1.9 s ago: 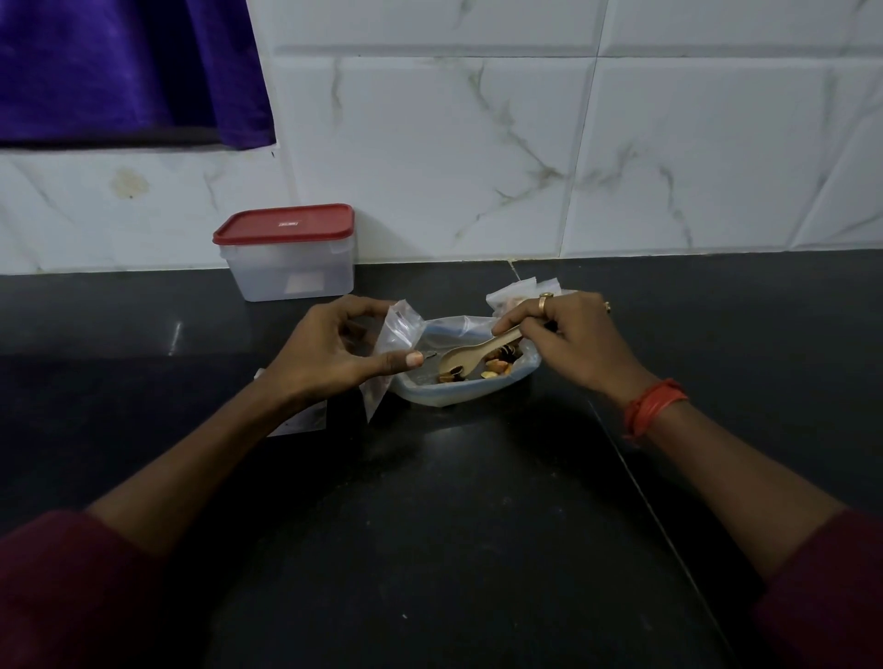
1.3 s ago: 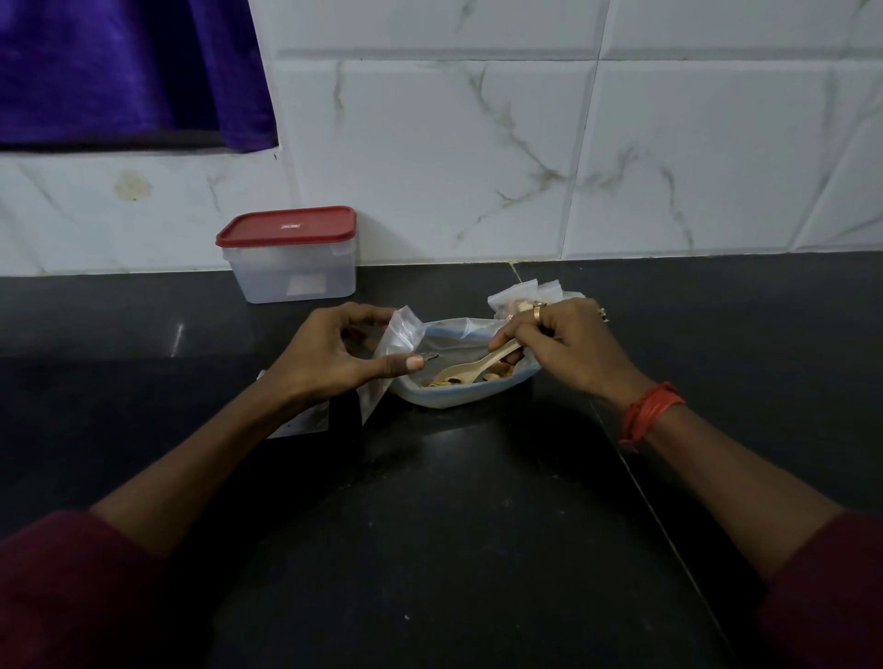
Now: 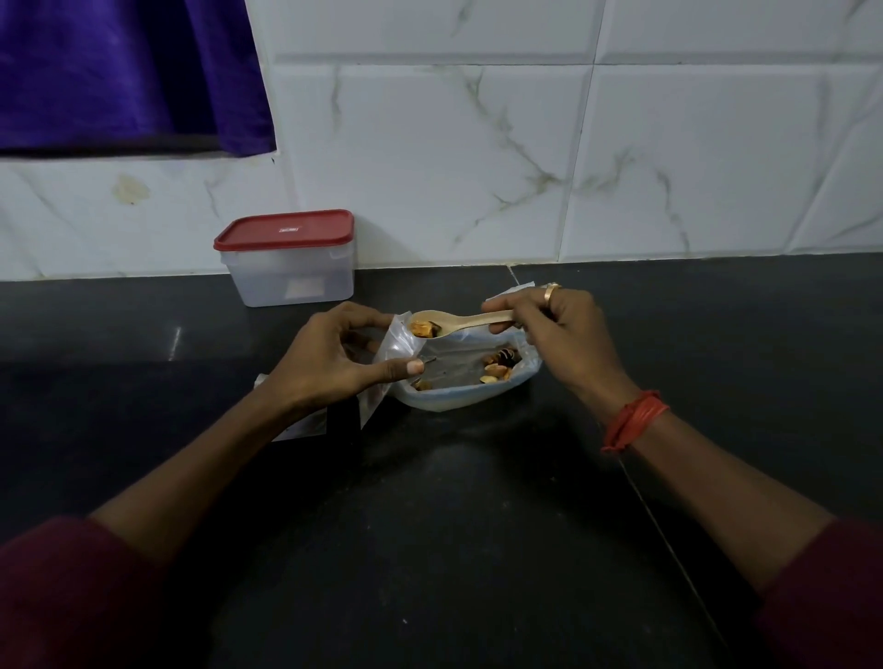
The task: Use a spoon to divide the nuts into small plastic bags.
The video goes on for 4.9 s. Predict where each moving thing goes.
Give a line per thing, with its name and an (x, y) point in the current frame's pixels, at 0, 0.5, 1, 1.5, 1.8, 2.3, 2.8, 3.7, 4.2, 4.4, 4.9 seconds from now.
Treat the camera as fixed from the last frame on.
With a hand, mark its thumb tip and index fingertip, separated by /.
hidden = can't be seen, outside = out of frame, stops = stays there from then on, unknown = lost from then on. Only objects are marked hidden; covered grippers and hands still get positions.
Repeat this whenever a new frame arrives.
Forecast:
wooden spoon: (462, 321) (436, 315) (440, 355) (445, 342) (429, 366) (454, 363) (444, 367) (466, 351) (457, 375) (460, 375) (447, 376)
small clear zip bag with nuts: (389, 359) (379, 361) (373, 364) (372, 350) (372, 350) (373, 360) (373, 359) (372, 362) (375, 363) stops
left hand: (414, 364)/(406, 325) (407, 361)/(402, 332) (390, 358)/(395, 327) (378, 339)/(392, 321) (379, 338)/(395, 321) (384, 358)/(393, 323) (378, 368)/(392, 325) (375, 377)/(395, 331) (378, 370)/(393, 332) stops
right hand: (518, 300)/(488, 301) (484, 315)/(464, 297) (480, 345)/(454, 338) (494, 334)/(466, 326) (476, 356)/(443, 353) (494, 344)/(474, 356) (491, 352)/(465, 363) (506, 331)/(479, 330) (489, 342)/(461, 353) (491, 339)/(468, 351) (479, 349)/(452, 358)

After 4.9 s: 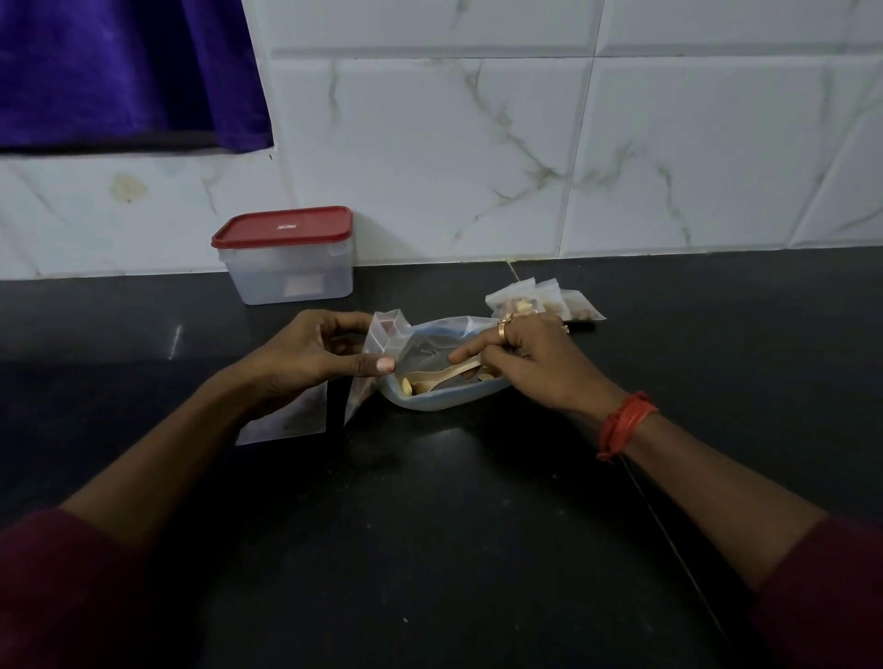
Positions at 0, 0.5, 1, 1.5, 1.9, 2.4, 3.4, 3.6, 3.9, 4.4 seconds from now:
wooden spoon: (447, 374) (464, 352) (458, 310) (424, 313) (442, 310) (447, 342) (422, 355) (423, 350) (425, 360) (447, 355)
small clear zip bag with nuts: (378, 359) (379, 358) (382, 358) (373, 361) (378, 357) (374, 354) (368, 345) (367, 344) (368, 344) (374, 352)
left hand: (383, 368)/(396, 328) (387, 366)/(398, 331) (396, 367)/(401, 330) (390, 359)/(398, 331) (386, 358)/(397, 329) (380, 346)/(391, 322) (376, 341)/(382, 312) (374, 337)/(382, 311) (377, 336)/(385, 310) (386, 354)/(389, 321)
right hand: (478, 346)/(451, 355) (501, 321)/(478, 331) (515, 293)/(486, 291) (469, 314)/(449, 296) (489, 301)/(472, 290) (484, 335)/(465, 327) (481, 359)/(445, 353) (478, 348)/(447, 343) (481, 347)/(449, 352) (499, 326)/(473, 340)

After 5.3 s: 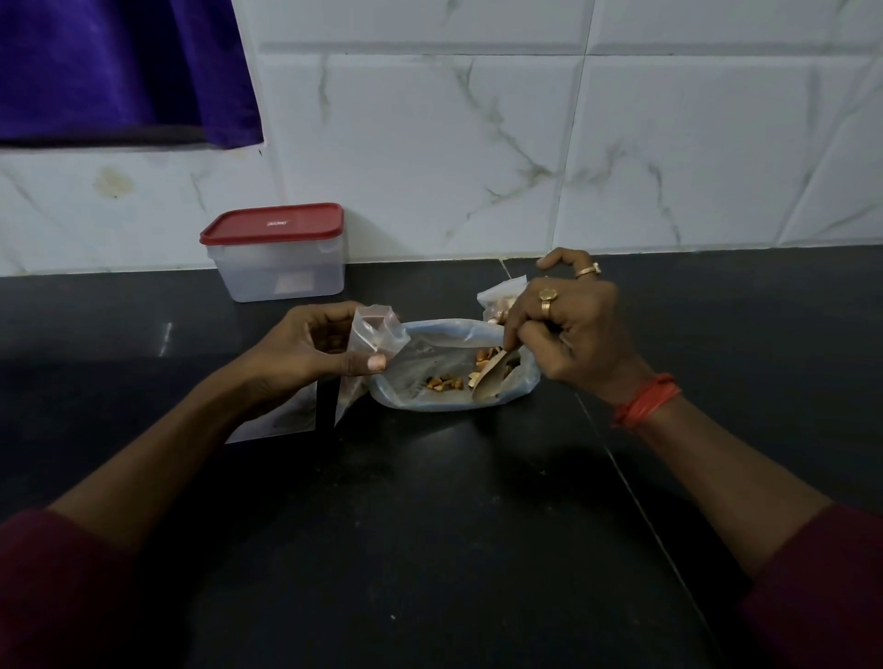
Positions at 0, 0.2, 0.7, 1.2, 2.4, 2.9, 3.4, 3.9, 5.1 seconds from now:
wooden spoon: (498, 370) (483, 352) (476, 347) (477, 348) (497, 340) (491, 347) (480, 360) (488, 347) (436, 332)
left hand: (378, 364)/(390, 319) (378, 362)/(390, 316) (378, 363)/(390, 316) (381, 363)/(392, 316) (387, 380)/(399, 319) (391, 386)/(391, 320) (382, 387)/(389, 325) stops
right hand: (532, 307)/(519, 336) (523, 303)/(511, 326) (479, 340)/(458, 320) (493, 333)/(482, 336) (513, 295)/(504, 311) (523, 311)/(502, 322) (515, 332)/(503, 346) (530, 317)/(513, 329) (463, 336)/(446, 325)

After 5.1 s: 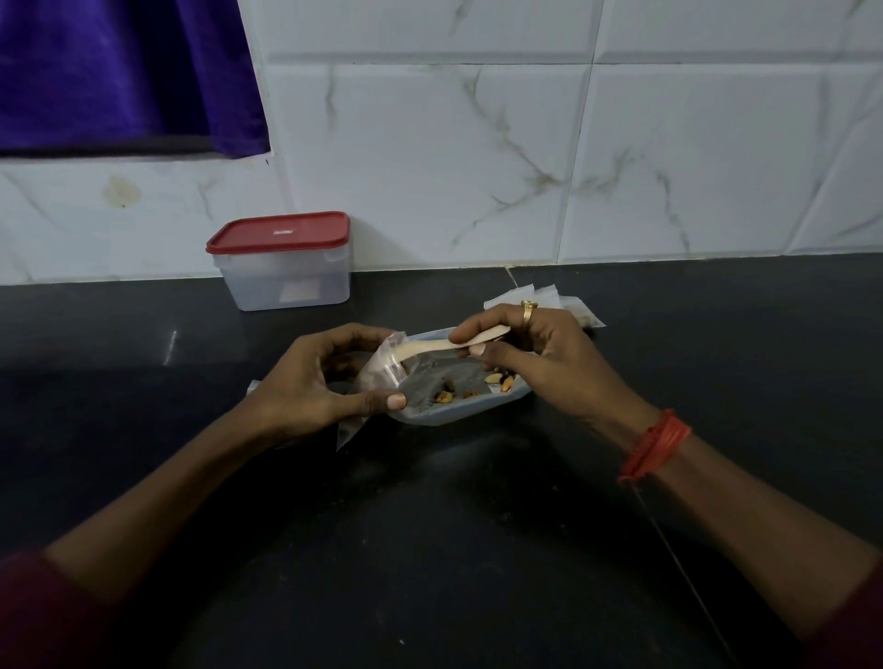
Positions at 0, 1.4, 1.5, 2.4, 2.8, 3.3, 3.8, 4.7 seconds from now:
wooden spoon: (444, 343) (458, 365) (446, 370) hidden hidden hidden hidden hidden
small clear zip bag with nuts: (377, 381) (370, 365) (374, 365) (450, 401) (461, 398) (461, 398) (453, 392) (459, 356)
left hand: (391, 401)/(399, 337) (382, 363)/(377, 311) (389, 369)/(381, 311) (434, 384)/(423, 346) (426, 378)/(427, 366) (434, 373)/(429, 361) (429, 366)/(422, 360) (452, 417)/(425, 311)
right hand: (472, 347)/(455, 336) (485, 368)/(475, 355) (483, 370)/(475, 360) (474, 359)/(459, 347) (462, 370)/(461, 353) (450, 370)/(450, 362) (450, 361)/(455, 351) (489, 321)/(486, 315)

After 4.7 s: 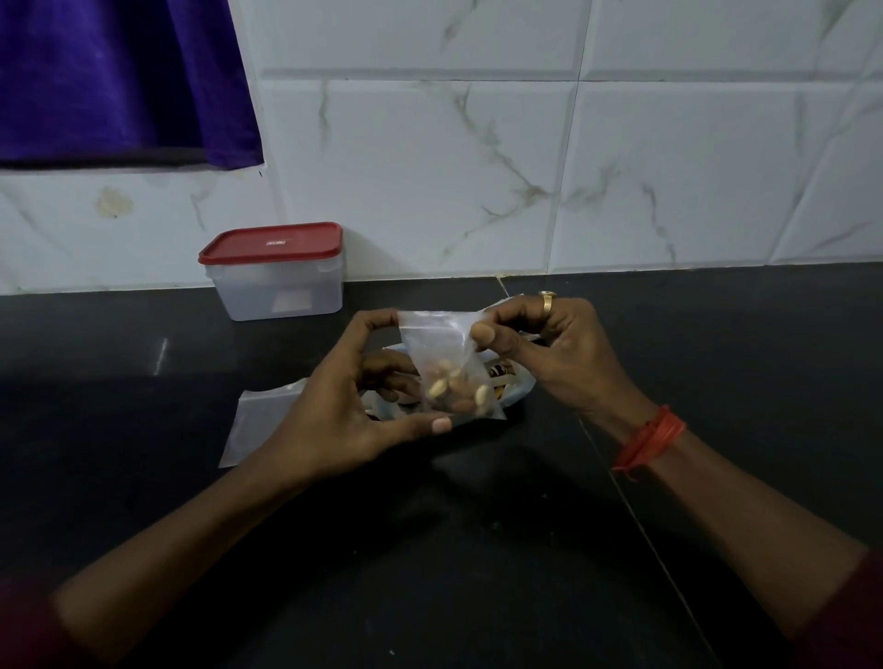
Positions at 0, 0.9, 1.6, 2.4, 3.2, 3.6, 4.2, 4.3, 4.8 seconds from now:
small clear zip bag with nuts: (450, 366) (401, 328) (403, 333) (486, 257) (490, 311) (481, 313) (471, 308) stops
empty small clear zip bag: (259, 419) (259, 419) (259, 419) (259, 419) (259, 419) (259, 419) (267, 425) (267, 426) (287, 311)
left hand: (443, 426)/(416, 322) (400, 360)/(406, 345) (400, 362)/(405, 352) (362, 331)/(364, 315) (360, 334)/(358, 314) (352, 324)/(349, 305) (280, 380)/(292, 372) (280, 393)/(292, 383) (299, 307)/(289, 295)
right hand: (479, 331)/(476, 325) (440, 369)/(438, 346) (433, 373)/(431, 346) (498, 277)/(506, 270) (495, 308)/(497, 306) (499, 307)/(500, 305) (393, 376)/(384, 367) (380, 400)/(369, 391) (401, 366)/(386, 348)

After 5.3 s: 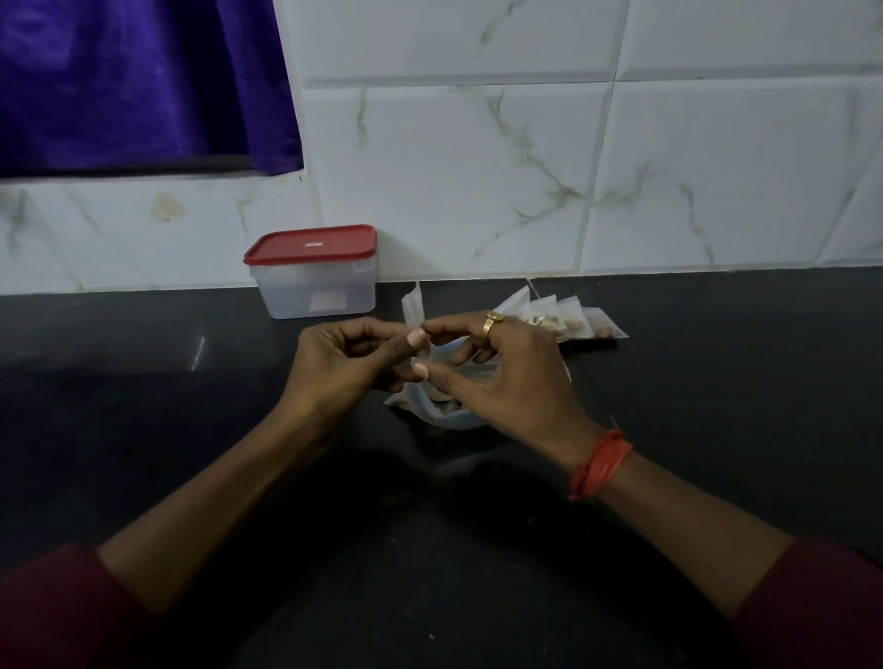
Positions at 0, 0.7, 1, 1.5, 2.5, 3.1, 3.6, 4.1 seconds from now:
empty small clear zip bag: (414, 323) (418, 336) (412, 340) (428, 349) (434, 329) (426, 335) (422, 369) (422, 372)
left hand: (413, 341)/(415, 338) (422, 345)/(425, 349) (427, 347)/(424, 353) (440, 367)/(430, 370) (387, 324)/(392, 303) (382, 320)/(393, 290) (447, 409)/(439, 314) (448, 407)/(443, 330)
right hand: (422, 364)/(427, 322) (436, 359)/(437, 351) (439, 352)/(448, 354) (469, 347)/(446, 343) (465, 336)/(449, 309) (447, 359)/(449, 315) (441, 378)/(431, 345) (456, 374)/(443, 380)

